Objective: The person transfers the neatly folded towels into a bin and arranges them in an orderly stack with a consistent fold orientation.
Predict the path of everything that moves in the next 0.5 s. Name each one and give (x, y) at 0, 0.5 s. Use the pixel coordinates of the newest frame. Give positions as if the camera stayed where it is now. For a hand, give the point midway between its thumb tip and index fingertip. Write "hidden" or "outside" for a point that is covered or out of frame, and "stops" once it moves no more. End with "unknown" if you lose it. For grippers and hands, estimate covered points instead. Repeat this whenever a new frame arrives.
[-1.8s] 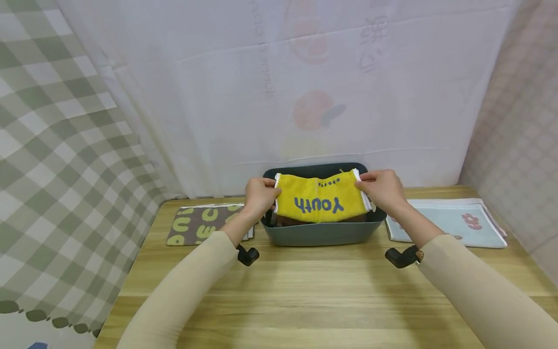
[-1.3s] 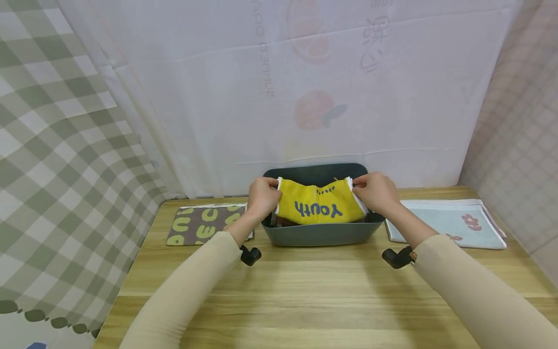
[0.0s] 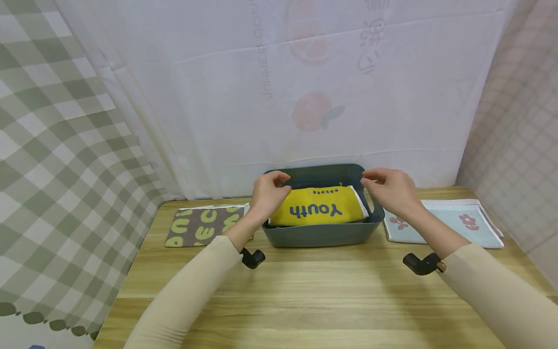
left hand: (296, 184) (312, 184)
right hand: (369, 178) (387, 183)

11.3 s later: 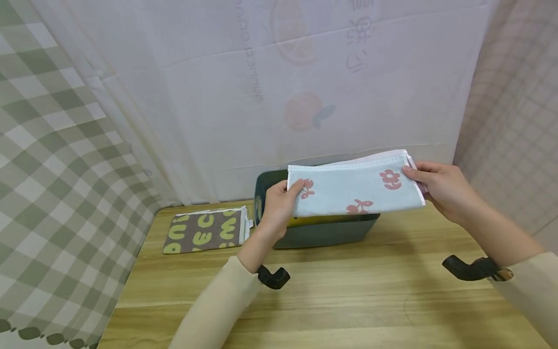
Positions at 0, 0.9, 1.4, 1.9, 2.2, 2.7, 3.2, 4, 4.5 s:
light blue towel with pink flowers: (354, 186) (319, 185) (315, 193) (313, 200) (314, 202) (314, 204) (309, 206) stops
left hand: (311, 184) (284, 187) (281, 193) (284, 196) (284, 199) (285, 206) (279, 186) (248, 180) (210, 194)
right hand: (407, 169) (368, 167) (359, 176) (355, 181) (355, 182) (360, 179) (361, 175) (339, 175) (306, 186)

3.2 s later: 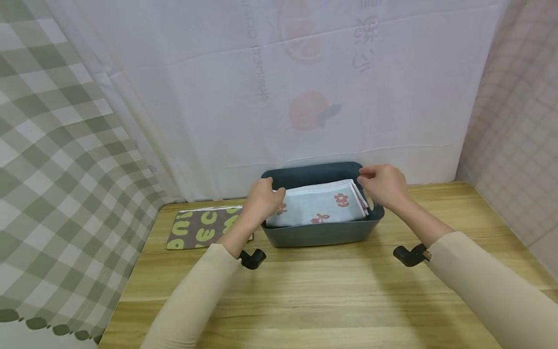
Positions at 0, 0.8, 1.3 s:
left hand: (283, 184) (252, 178) (215, 191)
right hand: (365, 175) (343, 175) (311, 185)

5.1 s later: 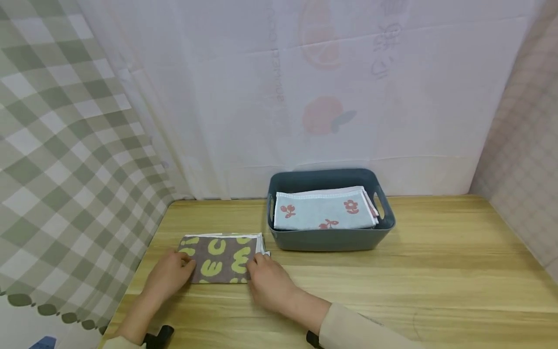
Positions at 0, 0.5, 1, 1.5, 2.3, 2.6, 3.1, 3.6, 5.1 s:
brown towel with green letters: (220, 259) (218, 258) (216, 259) (215, 259) (212, 260) (208, 256) (206, 244) (212, 229) hidden
left hand: (196, 265) (190, 257) (191, 257) (188, 250) (186, 249) (182, 246) (170, 236) (175, 222) unknown
right hand: (254, 278) (257, 264) (257, 256) (246, 254) (247, 255) (248, 247) (250, 232) (262, 223) unknown

